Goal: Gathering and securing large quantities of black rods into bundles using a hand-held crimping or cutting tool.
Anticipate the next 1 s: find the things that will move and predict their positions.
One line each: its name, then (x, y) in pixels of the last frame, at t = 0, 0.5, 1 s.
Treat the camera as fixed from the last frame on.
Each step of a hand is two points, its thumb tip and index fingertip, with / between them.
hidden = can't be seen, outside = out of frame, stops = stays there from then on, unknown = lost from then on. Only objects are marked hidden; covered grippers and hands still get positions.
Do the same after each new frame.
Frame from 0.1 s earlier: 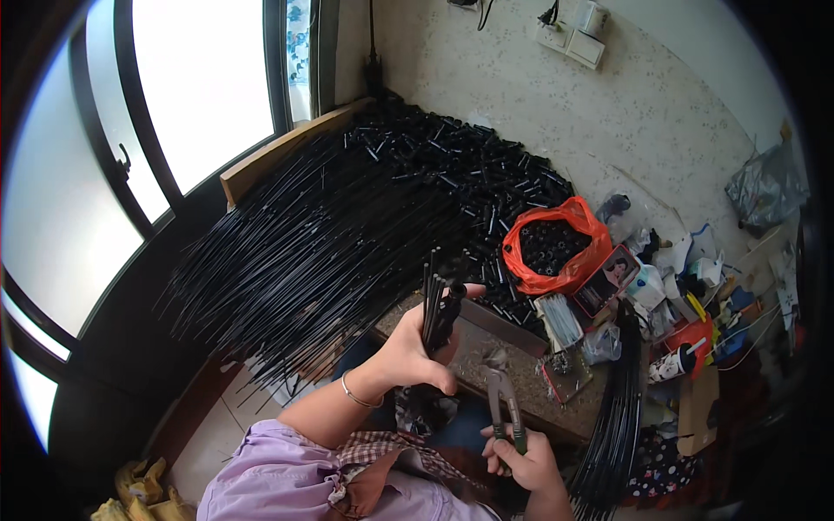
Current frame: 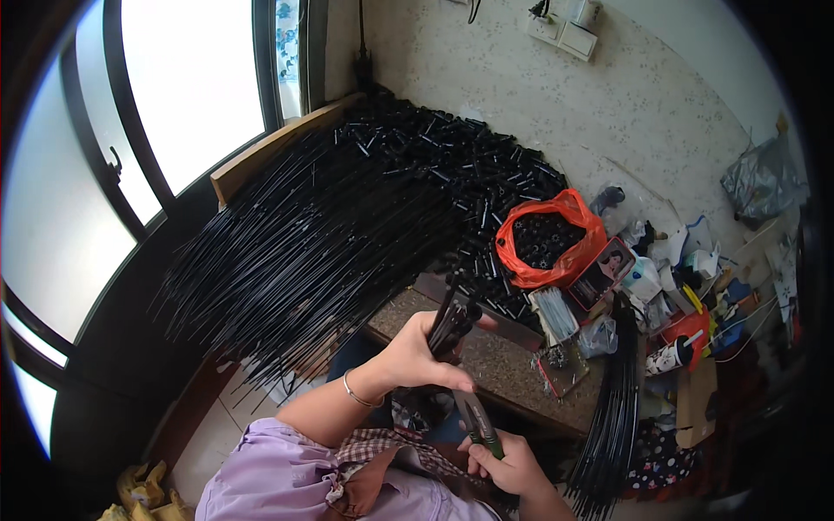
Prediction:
bundle of black umbrella ribs: (452, 323) (470, 347) (451, 335)
green-handled pliers: (477, 417) (498, 413) (489, 405)
left hand: (473, 386)/(487, 326) (494, 376)/(476, 360) (495, 386)/(477, 354)
right hand: (476, 446)/(469, 435) (493, 446)/(491, 419) (481, 431)/(484, 413)

